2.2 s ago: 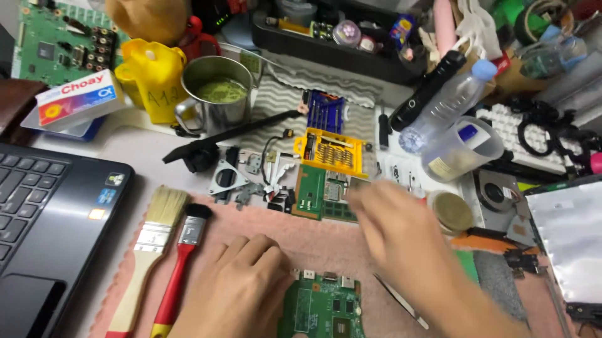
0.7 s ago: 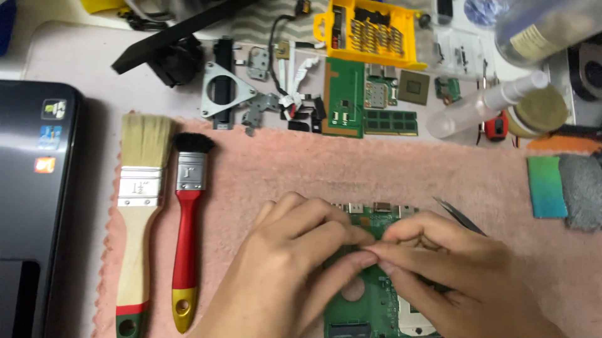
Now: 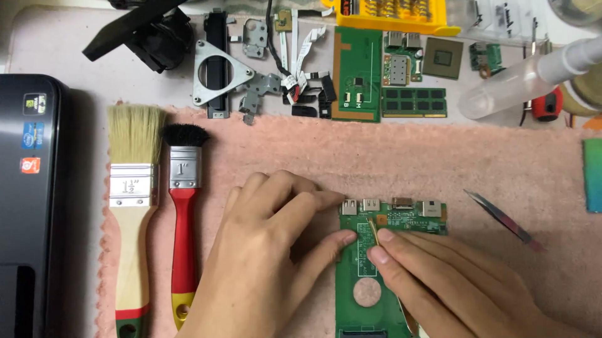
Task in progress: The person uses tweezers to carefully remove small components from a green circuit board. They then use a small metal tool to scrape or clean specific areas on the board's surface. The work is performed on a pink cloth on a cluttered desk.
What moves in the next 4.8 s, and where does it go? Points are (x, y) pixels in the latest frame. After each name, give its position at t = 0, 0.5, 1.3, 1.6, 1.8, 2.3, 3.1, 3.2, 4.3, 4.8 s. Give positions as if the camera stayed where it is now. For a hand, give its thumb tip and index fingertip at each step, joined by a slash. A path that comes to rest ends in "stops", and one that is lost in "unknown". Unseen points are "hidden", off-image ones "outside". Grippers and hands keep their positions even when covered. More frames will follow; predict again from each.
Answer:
gold metal tweezer tool: (392, 277) (388, 272) (388, 272) (386, 273) (384, 272) stops
right hand: (398, 288)/(375, 253) (399, 290)/(370, 250) (402, 286)/(371, 250) (397, 314)/(369, 252) outside/(368, 251) (399, 296)/(370, 248) outside/(369, 252) (385, 314)/(365, 249) (386, 301)/(365, 250) (391, 293)/(367, 248)

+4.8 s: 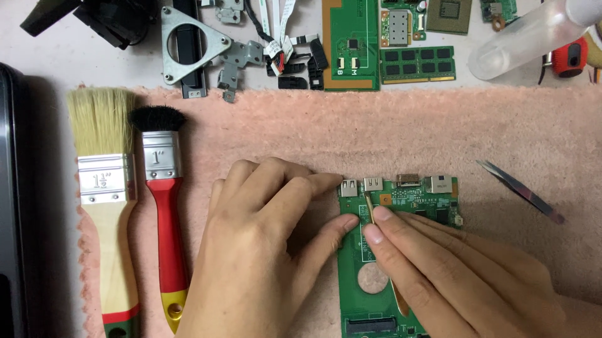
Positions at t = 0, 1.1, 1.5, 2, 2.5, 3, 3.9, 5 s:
gold metal tweezer tool: (385, 255) (401, 246) (413, 253) (390, 253) (368, 238) (365, 236) (364, 240) (350, 243)
left hand: (355, 217)/(338, 182) (355, 216)/(341, 180) (415, 260)/(398, 223) (369, 206)/(362, 157) (358, 188)/(359, 164) (358, 197)/(354, 166) stops
right hand: (398, 277)/(369, 229) (400, 282)/(382, 230) (404, 262)/(401, 251) (328, 223)/(317, 228) (329, 225)/(318, 231) (329, 213)/(316, 221) (340, 221)/(325, 229) (346, 246)/(335, 256)

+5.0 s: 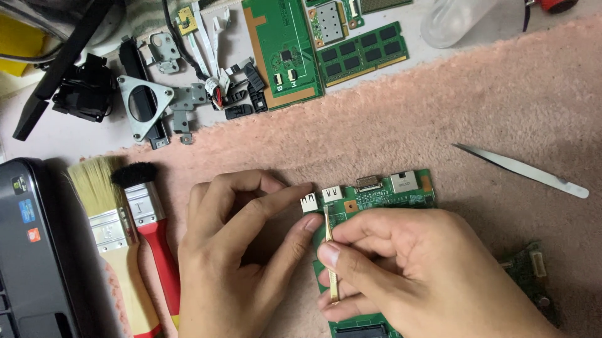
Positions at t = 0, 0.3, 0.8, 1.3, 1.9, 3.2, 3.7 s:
gold metal tweezer tool: (331, 255) (344, 257) (339, 251) (339, 252) (340, 262) (421, 255) (435, 233)
left hand: (315, 217)/(309, 189) (316, 218)/(310, 188) (318, 221)/(311, 188) (317, 220)/(310, 188) (313, 221)/(305, 187) (309, 277)/(346, 228) (306, 274)/(345, 228)
right hand: (326, 259)/(318, 270) (299, 240)/(298, 259) (304, 238)/(302, 253) (327, 250)/(324, 259) (304, 237)/(298, 259) (423, 261)/(398, 246) (435, 239)/(427, 214)

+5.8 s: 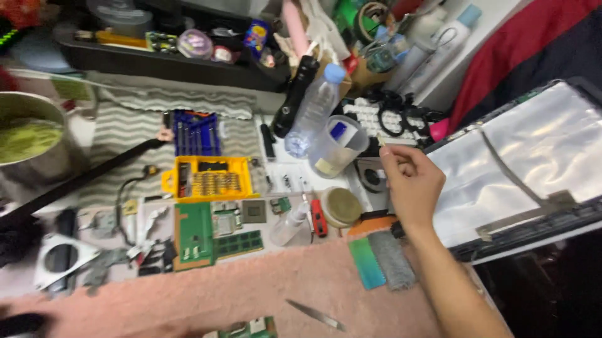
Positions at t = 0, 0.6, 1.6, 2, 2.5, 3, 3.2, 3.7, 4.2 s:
green laptop motherboard: (246, 331) (246, 331) outside outside outside stops
silver pointed tweezers: (316, 315) (316, 315) (317, 314) (323, 286) (295, 329) (261, 337) stops
left hand: outside/(191, 322) outside/(197, 326) outside/(213, 324) outside (200, 333)/(249, 326) (199, 334)/(245, 322) (195, 336)/(245, 324) (174, 323)/(245, 319) (170, 322)/(245, 318)
right hand: (379, 153)/(379, 154) (224, 158)/(227, 155) (324, 332)/(319, 311) (330, 303)/(329, 279) outside/(280, 321) outside/(256, 330) outside/(256, 333) stops

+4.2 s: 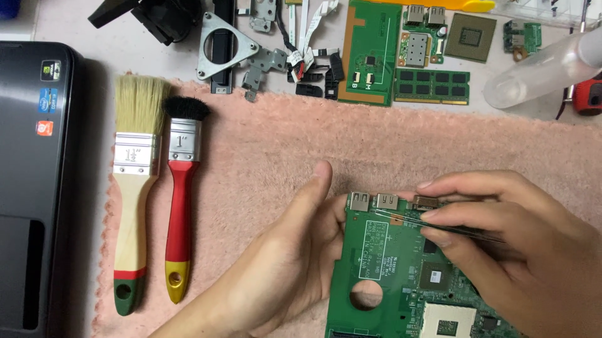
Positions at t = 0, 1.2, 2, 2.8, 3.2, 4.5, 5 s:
green laptop motherboard: (419, 296) (397, 288) stops
left hand: (330, 164)/(423, 195) (344, 212)/(348, 184) (345, 213)/(347, 187) (343, 215)/(340, 189) stops
right hand: (434, 225)/(419, 217) (432, 234)/(421, 219) (432, 231)/(420, 217) (425, 231)/(436, 215) (428, 230)/(435, 220) stops

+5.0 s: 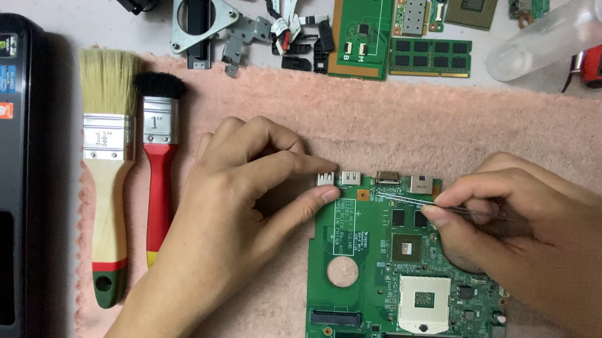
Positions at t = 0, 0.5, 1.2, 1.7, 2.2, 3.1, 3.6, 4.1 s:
silver pointed tweezers: (447, 207) (459, 206) (449, 207) (453, 207) (460, 204) stops
right hand: (430, 213)/(437, 200) (442, 214)/(456, 203) (434, 213)/(437, 204) (433, 217)/(441, 203) (452, 210)/(461, 201) (449, 216)/(443, 199) (449, 214)/(440, 201) (450, 218)/(446, 202)

